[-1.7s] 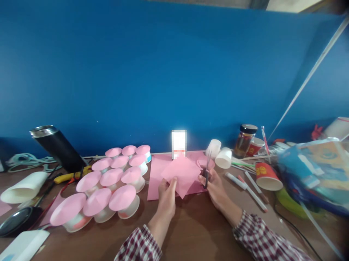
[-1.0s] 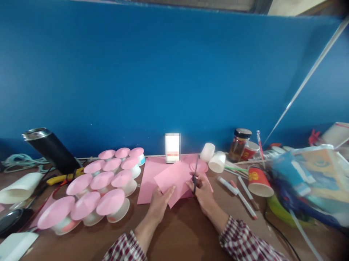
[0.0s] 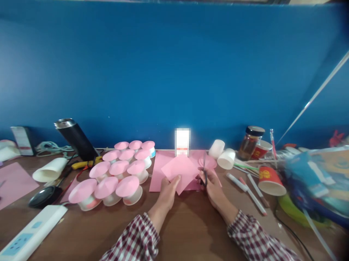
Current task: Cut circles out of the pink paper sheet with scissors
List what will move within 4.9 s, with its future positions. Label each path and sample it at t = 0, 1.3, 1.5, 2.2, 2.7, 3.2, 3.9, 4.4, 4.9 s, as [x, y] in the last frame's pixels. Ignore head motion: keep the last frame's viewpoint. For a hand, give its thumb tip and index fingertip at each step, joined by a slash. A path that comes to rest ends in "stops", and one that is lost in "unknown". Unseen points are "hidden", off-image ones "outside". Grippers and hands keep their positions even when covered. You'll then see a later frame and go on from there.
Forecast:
small pink paper sheet: [181, 172] [175, 167] [175, 167] [175, 167] [175, 167] [172, 166] stops
black-handled scissors: [205, 172] [200, 174] [200, 173] [199, 173] [198, 174] [196, 177] stops
left hand: [180, 175]/[182, 175] [177, 172]/[176, 174] [177, 172]/[177, 174] [177, 171]/[177, 173] [177, 171]/[176, 174] [175, 172]/[175, 175] [175, 171]/[173, 175] [174, 171]/[170, 177] [175, 172]/[169, 179]
right hand: [200, 172]/[199, 168] [194, 175]/[195, 172] [194, 175]/[195, 172] [193, 176]/[194, 172] [192, 178]/[192, 172] [190, 181]/[190, 174] [191, 180]/[191, 172] [192, 177]/[192, 173] [190, 180]/[190, 174]

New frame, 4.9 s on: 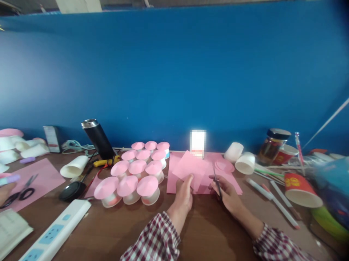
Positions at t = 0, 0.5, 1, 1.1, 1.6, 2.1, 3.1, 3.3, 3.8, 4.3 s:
left hand: [194, 174]/[188, 181] [195, 174]/[189, 182] [194, 174]/[189, 183] [194, 173]/[189, 182] [195, 173]/[193, 176] stops
right hand: [211, 183]/[209, 177] [210, 183]/[209, 177] [211, 183]/[209, 178] [210, 183]/[209, 178] [207, 187]/[207, 179] [208, 189]/[206, 180] [214, 184]/[209, 174] [214, 183]/[208, 176] [212, 181]/[219, 186] [210, 183]/[212, 176]

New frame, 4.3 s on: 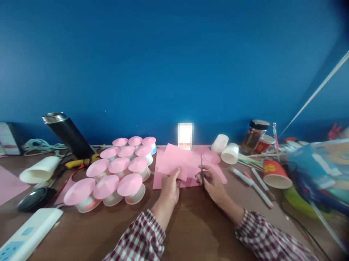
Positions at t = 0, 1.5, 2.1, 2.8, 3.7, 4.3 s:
right hand: [196, 175]/[199, 169] [194, 180]/[194, 171] stops

